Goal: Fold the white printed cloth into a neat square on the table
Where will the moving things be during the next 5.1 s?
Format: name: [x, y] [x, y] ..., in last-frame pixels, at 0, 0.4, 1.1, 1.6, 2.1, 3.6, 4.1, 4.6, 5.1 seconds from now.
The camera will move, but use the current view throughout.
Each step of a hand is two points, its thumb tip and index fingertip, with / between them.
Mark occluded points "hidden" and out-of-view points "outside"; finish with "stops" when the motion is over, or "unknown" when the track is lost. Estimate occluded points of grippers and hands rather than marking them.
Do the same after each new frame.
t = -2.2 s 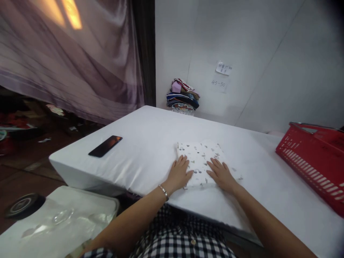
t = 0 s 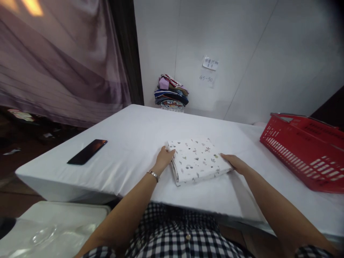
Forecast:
white printed cloth: [197, 159] [195, 156] [183, 156] [185, 157] [183, 157] [186, 155] [187, 155] [184, 154] [184, 154]
left hand: [175, 149]/[167, 146] [176, 148]/[170, 142] [154, 153]/[154, 152] [154, 168]/[154, 164] [152, 167]/[155, 167] [159, 155]/[158, 161] [163, 149]/[160, 156] [164, 145]/[160, 152] [163, 143]/[161, 149]
right hand: [220, 154]/[219, 159] [217, 157]/[217, 159] [205, 163]/[205, 155] [166, 170]/[163, 164] [161, 168]/[158, 160] [167, 160]/[166, 153] [168, 159]/[167, 152] [177, 151]/[178, 143] [178, 156]/[181, 149]

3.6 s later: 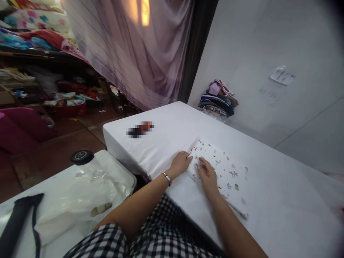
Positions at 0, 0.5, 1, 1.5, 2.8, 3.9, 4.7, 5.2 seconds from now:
left hand: [192, 157]/[189, 163] [197, 153]/[191, 158] [199, 149]/[192, 154] [198, 146]/[193, 151] [187, 153]/[188, 156] [197, 155]/[191, 157] [197, 154]/[192, 152] [194, 152]/[190, 151]
right hand: [199, 166]/[199, 158] [201, 165]/[201, 157] [213, 162]/[215, 154] [209, 167]/[214, 160] stops

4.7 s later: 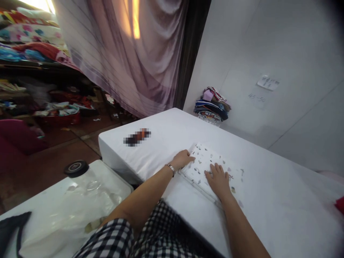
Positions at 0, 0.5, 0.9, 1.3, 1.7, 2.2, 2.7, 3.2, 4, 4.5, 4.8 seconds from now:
left hand: [194, 159]/[190, 157] [191, 157]/[188, 156] [193, 157]/[188, 156] [190, 168]/[187, 161] [188, 167]/[186, 162] [183, 169]/[184, 167] [184, 172]/[183, 169] [184, 171]/[182, 173] [187, 166]/[183, 171] [188, 162]/[184, 166] [190, 160]/[186, 161]

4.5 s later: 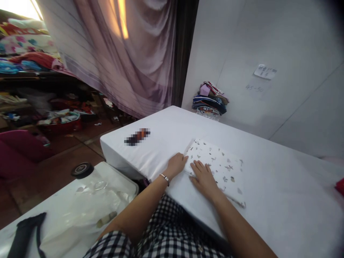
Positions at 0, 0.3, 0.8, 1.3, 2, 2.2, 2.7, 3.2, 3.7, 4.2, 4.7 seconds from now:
white printed cloth: [214, 166] [214, 166] [214, 166] [214, 166] [214, 166] [214, 166] [214, 166] [214, 166] [215, 163] [242, 169] [246, 172]
left hand: [187, 156]/[184, 161] [189, 154]/[186, 156] [198, 157]/[197, 149] [200, 155]/[198, 148] [205, 150]/[202, 142] [205, 150]/[202, 142] [204, 149]/[202, 142] [204, 149]/[202, 142] [200, 142]/[195, 138] [215, 153]/[209, 150] [218, 158]/[214, 154]
right hand: [193, 178]/[191, 164] [192, 178]/[191, 163] [222, 175]/[226, 167] [226, 165]/[231, 159] [222, 156]/[228, 151] [222, 156]/[228, 151] [246, 173]/[247, 171] [237, 171]/[233, 172] [236, 174]/[235, 171] [270, 173]/[269, 168] [254, 175]/[251, 169]

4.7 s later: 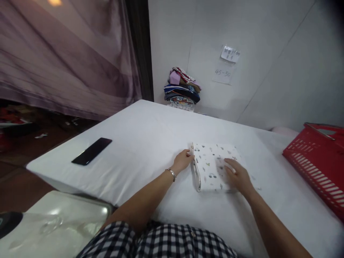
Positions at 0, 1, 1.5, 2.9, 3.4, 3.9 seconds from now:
white printed cloth: [219, 167] [212, 164] stops
left hand: [193, 156]/[190, 151] [190, 148]/[191, 145] [189, 148]/[192, 144] [191, 147]/[192, 146] stops
right hand: [226, 167]/[224, 161] [192, 147]/[193, 144] [194, 147]/[194, 143] [193, 143]/[193, 144] [196, 146]/[195, 144] [198, 149]/[197, 146]

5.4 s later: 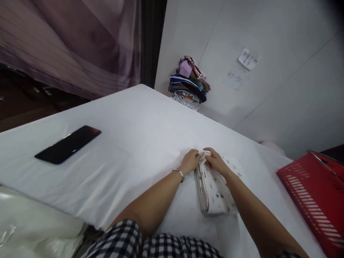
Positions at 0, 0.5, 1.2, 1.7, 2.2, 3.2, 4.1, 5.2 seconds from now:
right hand: [206, 157]/[203, 151] [205, 157]/[201, 152] [206, 155]/[203, 155] [209, 159]/[204, 159] [206, 155]/[203, 152] [203, 155]/[201, 147] [206, 156]/[203, 145] [203, 155]/[199, 146]

